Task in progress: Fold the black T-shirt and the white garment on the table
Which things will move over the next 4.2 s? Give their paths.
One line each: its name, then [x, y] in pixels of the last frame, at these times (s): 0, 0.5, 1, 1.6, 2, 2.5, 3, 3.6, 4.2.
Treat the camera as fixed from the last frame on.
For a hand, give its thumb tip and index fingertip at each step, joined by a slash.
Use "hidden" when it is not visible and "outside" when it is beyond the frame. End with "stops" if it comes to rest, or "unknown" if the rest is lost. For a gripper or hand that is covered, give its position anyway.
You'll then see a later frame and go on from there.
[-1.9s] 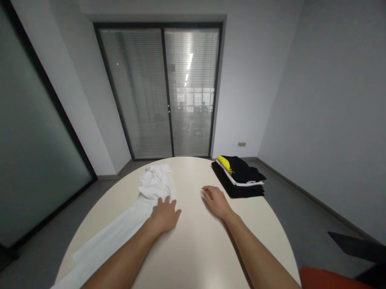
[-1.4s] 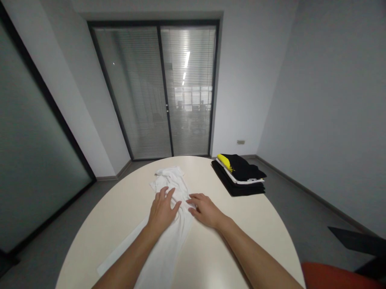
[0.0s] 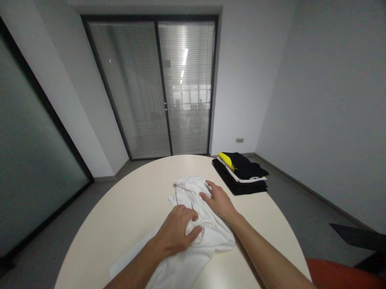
white long garment: [196, 230] [188, 233] [190, 230] [185, 228] [187, 228] [188, 230] [173, 222] [158, 211] [172, 204]
left hand: [200, 227]/[199, 222] [183, 200]/[176, 186] [174, 199]/[176, 191] [171, 193]/[166, 189] [170, 195]/[168, 185] [183, 206]/[186, 206] [163, 190]/[161, 189] [155, 193]/[155, 196] [167, 221]/[171, 193]
right hand: [202, 194]/[205, 184] [189, 215]/[186, 212] [198, 196]/[197, 182] [212, 182]/[211, 187] [214, 199]/[209, 175] [219, 196]/[212, 180] [213, 193]/[214, 181] [220, 189]/[217, 189] [206, 196]/[200, 190]

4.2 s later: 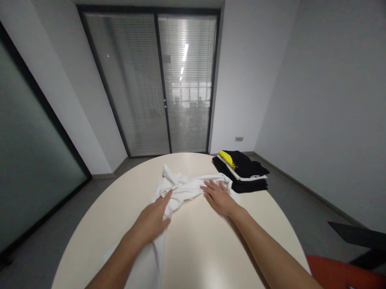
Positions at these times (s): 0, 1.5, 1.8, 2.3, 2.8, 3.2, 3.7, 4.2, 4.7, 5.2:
white long garment: [172, 202] [176, 193] [175, 188] [175, 187] [181, 193] [184, 194] [185, 183] [182, 183] [184, 183] [184, 197]
left hand: [167, 219]/[172, 191] [181, 218]/[183, 197] [178, 207]/[180, 192] [177, 201]/[181, 194] [154, 188]/[154, 188] [173, 201]/[175, 189] [160, 190]/[160, 187] [141, 188]/[139, 173] [159, 192]/[161, 189] [172, 209]/[170, 218]
right hand: [206, 194]/[201, 188] [188, 177]/[197, 171] [186, 174]/[194, 167] [190, 202]/[183, 196] [220, 179]/[216, 178] [211, 184]/[211, 174] [222, 175]/[222, 169] [206, 198]/[204, 193] [214, 197]/[214, 200] [209, 201]/[206, 194]

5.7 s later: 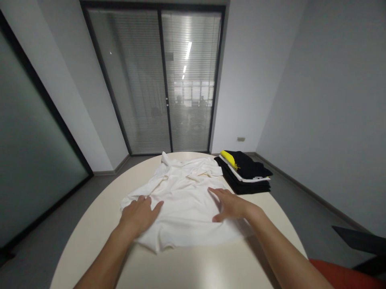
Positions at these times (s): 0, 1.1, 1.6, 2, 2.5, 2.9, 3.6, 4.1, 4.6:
white long garment: [184, 205] [182, 222] [182, 217] [184, 212] [182, 217] [179, 225] [178, 226] [177, 235] [178, 237]
left hand: [161, 203]/[152, 205] [163, 200]/[156, 188] [170, 186]/[160, 183] [167, 181]/[161, 180] [162, 188]/[159, 183] [161, 200]/[158, 193] [167, 192]/[165, 185] [167, 200]/[162, 188] [171, 207]/[165, 197]
right hand: [216, 222]/[209, 188] [197, 205]/[203, 187] [194, 203]/[203, 182] [197, 185]/[202, 177] [200, 193]/[204, 183] [202, 199]/[206, 187] [202, 198]/[206, 186] [202, 205]/[207, 191] [202, 224]/[208, 204]

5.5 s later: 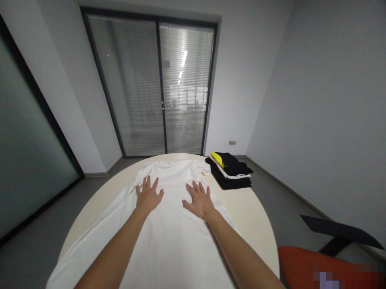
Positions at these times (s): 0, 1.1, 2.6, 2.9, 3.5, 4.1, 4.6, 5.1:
white long garment: [166, 223] [163, 221] [163, 225] [160, 219] [158, 224] [162, 218] [162, 210] [164, 211]
left hand: [161, 190]/[157, 178] [163, 189]/[158, 180] [158, 186]/[148, 185] [156, 183]/[147, 180] [158, 187]/[152, 180] [160, 184]/[152, 179] [161, 184]/[155, 177] [161, 184]/[155, 177]
right hand: [183, 202]/[187, 185] [181, 193]/[185, 195] [174, 209]/[174, 192] [174, 191]/[180, 181] [174, 199]/[179, 185] [173, 197]/[177, 184] [184, 184]/[182, 179] [204, 176]/[207, 175]

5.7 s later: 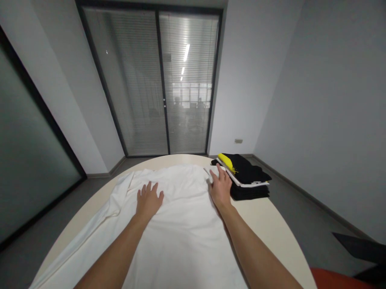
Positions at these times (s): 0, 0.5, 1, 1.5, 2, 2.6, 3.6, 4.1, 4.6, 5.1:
white long garment: [164, 225] [165, 225] [160, 235] [157, 248] [158, 232] [159, 229] stops
left hand: [160, 192]/[157, 184] [170, 195]/[164, 185] [167, 196]/[165, 190] [170, 210]/[165, 202] [164, 192]/[161, 177] [160, 185]/[162, 188] [159, 183]/[154, 169] [168, 197]/[160, 186] [158, 193]/[153, 184] [165, 194]/[161, 184]
right hand: [214, 182]/[210, 171] [198, 193]/[204, 182] [188, 204]/[188, 190] [183, 240]/[186, 213] [182, 204]/[187, 196] [185, 197]/[189, 199] [185, 202]/[185, 195] [189, 193]/[188, 185] [193, 190]/[197, 183] [190, 196]/[197, 184]

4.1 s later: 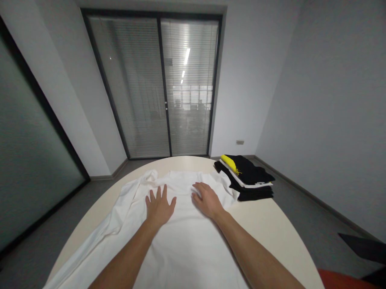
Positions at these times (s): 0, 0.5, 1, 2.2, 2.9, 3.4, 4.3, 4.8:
white long garment: [166, 229] [166, 228] [167, 230] [161, 229] [160, 228] [160, 230] [159, 233] [160, 234]
left hand: [173, 198]/[165, 187] [164, 195]/[158, 186] [170, 195]/[166, 186] [191, 218]/[202, 202] [203, 227]/[207, 206] [185, 194]/[185, 187] [180, 194]/[181, 187] [184, 196]/[183, 193]
right hand: [194, 194]/[193, 186] [198, 191]/[201, 185] [195, 197]/[201, 185] [216, 191]/[222, 180] [221, 183]/[218, 172] [212, 181]/[210, 165] [186, 200]/[186, 197] [202, 193]/[202, 186]

